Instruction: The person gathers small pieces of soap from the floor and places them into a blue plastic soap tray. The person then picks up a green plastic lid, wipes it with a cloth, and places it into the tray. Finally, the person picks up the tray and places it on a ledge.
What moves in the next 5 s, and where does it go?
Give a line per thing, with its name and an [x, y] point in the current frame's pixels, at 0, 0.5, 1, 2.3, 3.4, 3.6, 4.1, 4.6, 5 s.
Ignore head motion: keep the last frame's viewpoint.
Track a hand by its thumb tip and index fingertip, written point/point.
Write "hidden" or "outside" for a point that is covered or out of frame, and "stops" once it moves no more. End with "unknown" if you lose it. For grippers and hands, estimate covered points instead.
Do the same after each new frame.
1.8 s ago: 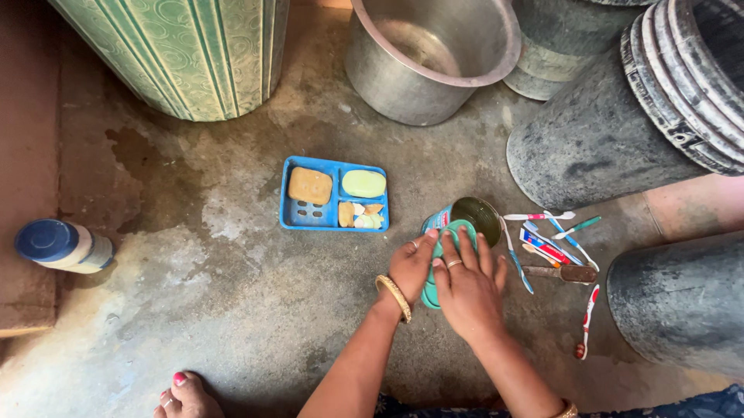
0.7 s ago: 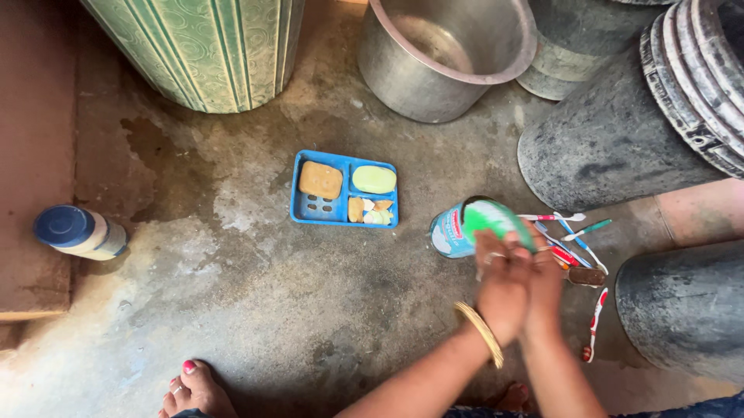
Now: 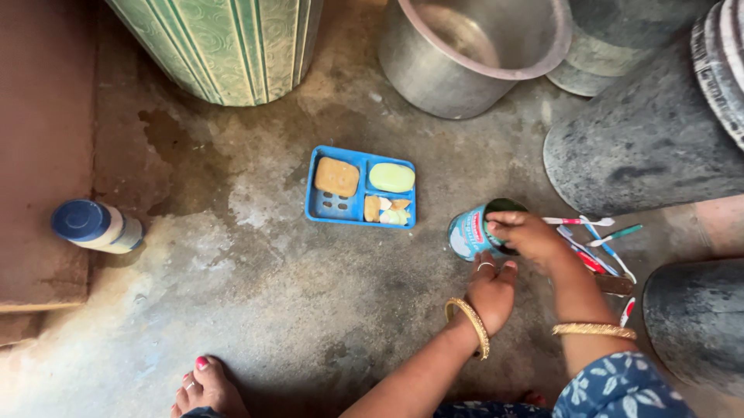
green oval scrub brush: [495, 237] [487, 227] [537, 212] [632, 228] [453, 188] [381, 178] [343, 176] [341, 147] [341, 147]
blue plastic soap tray: [362, 188] [362, 188] [362, 188] [362, 188] [362, 188] [362, 188] [362, 188] [361, 182] [347, 150]
open tin can with blue label: [479, 231] [489, 225] [485, 227] [496, 233] stops
left hand: [510, 261]/[485, 251] [489, 259]/[466, 244] [476, 249]/[456, 235] [461, 246]/[454, 240] [396, 228]/[406, 230] [334, 234]/[353, 232] [305, 232]/[334, 220] [312, 218]/[332, 214] [315, 196]/[321, 192]
right hand: [489, 227]/[487, 218] [476, 237]/[485, 222] [563, 200]/[559, 198] [693, 247]/[688, 243] [448, 214]/[462, 199] [374, 210]/[385, 190] [343, 224]/[340, 216] [377, 228]/[384, 229] [406, 200]/[412, 182]

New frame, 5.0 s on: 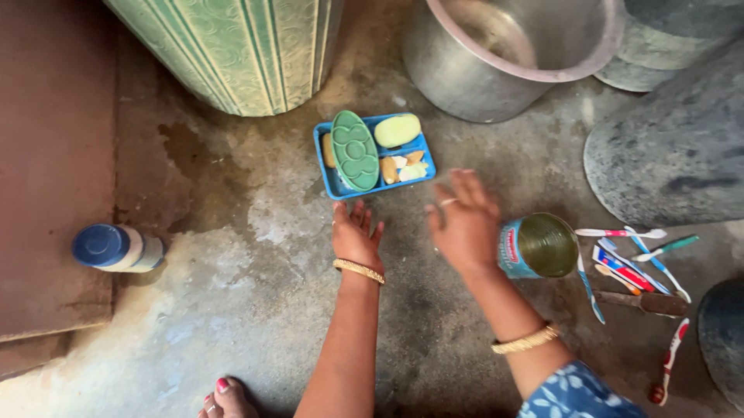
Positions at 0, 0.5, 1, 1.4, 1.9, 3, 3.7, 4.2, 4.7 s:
open tin can with blue label: [536, 246] [519, 230] [489, 178] stops
blue and white toothbrush with orange bristles: [587, 282] [587, 282] [587, 282] [572, 258] [535, 251] [730, 318] [696, 335] [700, 347] [709, 345]
left hand: [338, 206]/[344, 201] [425, 231]/[427, 226] [473, 236]/[479, 232] [468, 236]/[467, 230] [476, 235]/[476, 231] [594, 241]/[593, 243] [581, 248]/[586, 238] [513, 216]/[501, 217] [569, 258]/[572, 233]
right hand: [434, 209]/[439, 189] [541, 249]/[540, 238] [496, 247]/[493, 235] [568, 274]/[582, 265] [520, 265]/[524, 254] [696, 321]/[689, 282] [679, 330]/[652, 291] [693, 342]/[657, 309] [708, 348]/[671, 307]

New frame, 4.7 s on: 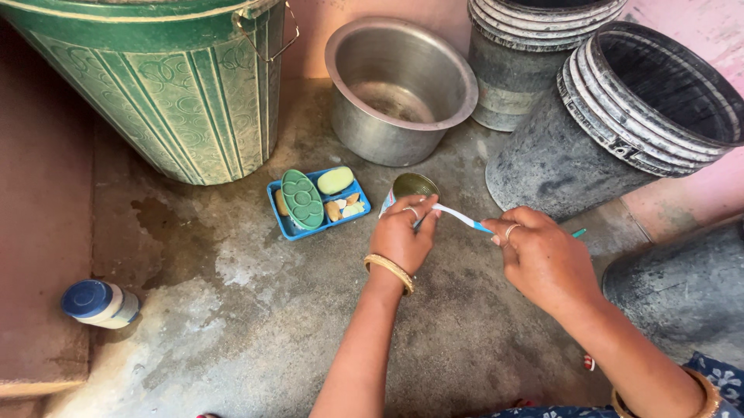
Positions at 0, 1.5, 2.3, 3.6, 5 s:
blue and white toothbrush with orange bristles: [474, 224] [482, 212] [497, 222] [502, 219] [527, 212]
left hand: [434, 214]/[435, 200] [419, 215]/[433, 207] [435, 218]/[437, 207] [465, 226]/[456, 204] [461, 216]/[481, 209]
right hand: [504, 242]/[483, 224] [513, 234]/[495, 215] [498, 243]/[488, 230] [481, 240]/[479, 217] [496, 221]/[492, 219]

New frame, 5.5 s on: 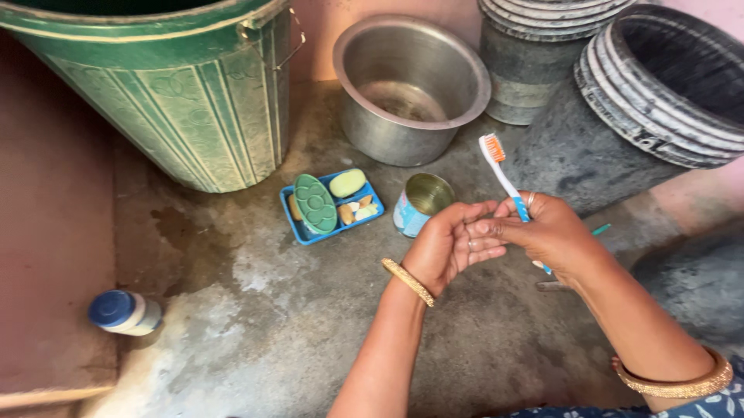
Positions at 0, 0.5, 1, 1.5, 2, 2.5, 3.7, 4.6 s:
blue and white toothbrush with orange bristles: [516, 201] [493, 190] [473, 184] [492, 187] [498, 193] [514, 187] [476, 249] [453, 237]
left hand: [470, 206]/[500, 206] [420, 188]/[451, 190] [417, 183]/[448, 183] [421, 186]/[449, 184] [419, 184]/[447, 179] [449, 219]/[425, 190] [387, 260]/[383, 211] [329, 245]/[313, 236]
right hand: [487, 223]/[494, 220] [470, 218]/[459, 206] [441, 207]/[453, 212] [462, 218]/[461, 208] [474, 214]/[464, 210] [480, 198]/[473, 195] [470, 251]/[467, 248] [379, 237]/[389, 226]

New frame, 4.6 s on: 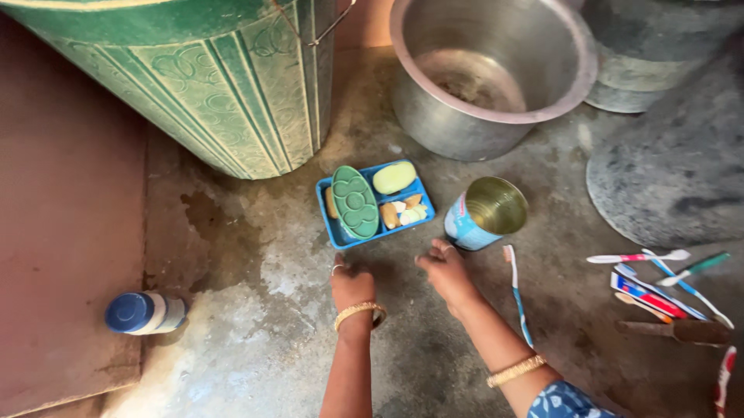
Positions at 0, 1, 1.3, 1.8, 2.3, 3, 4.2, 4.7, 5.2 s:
blue plastic soap tray: [375, 204] [388, 187] [431, 108] outside hidden hidden hidden hidden hidden
left hand: [358, 266]/[339, 251] [349, 240]/[351, 242] [368, 178]/[360, 178] outside unknown
right hand: [420, 260]/[432, 244] [400, 219]/[398, 215] [451, 154]/[445, 150] outside unknown

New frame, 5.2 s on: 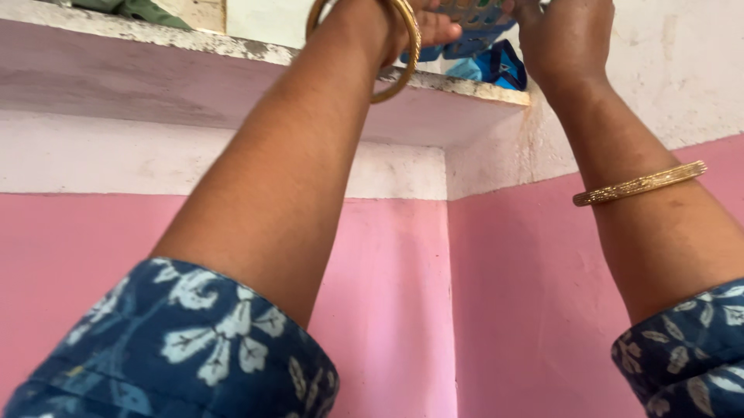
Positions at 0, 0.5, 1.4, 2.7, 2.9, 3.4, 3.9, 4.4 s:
blue plastic soap tray: [467, 17] [465, 5] [448, 47] [440, 52] [440, 52] [435, 58] hidden hidden
left hand: outside/[440, 7] [436, 55]/outside [433, 91]/[412, 26] [409, 95]/[408, 80] [407, 94]/[403, 79] [387, 134]/[395, 50] [396, 389]/[417, 320] outside
right hand: outside [490, 29]/outside [471, 68]/[493, 30] [472, 52]/[477, 59] [470, 49]/[477, 52] [470, 81]/[481, 65] [403, 291]/[395, 279] outside

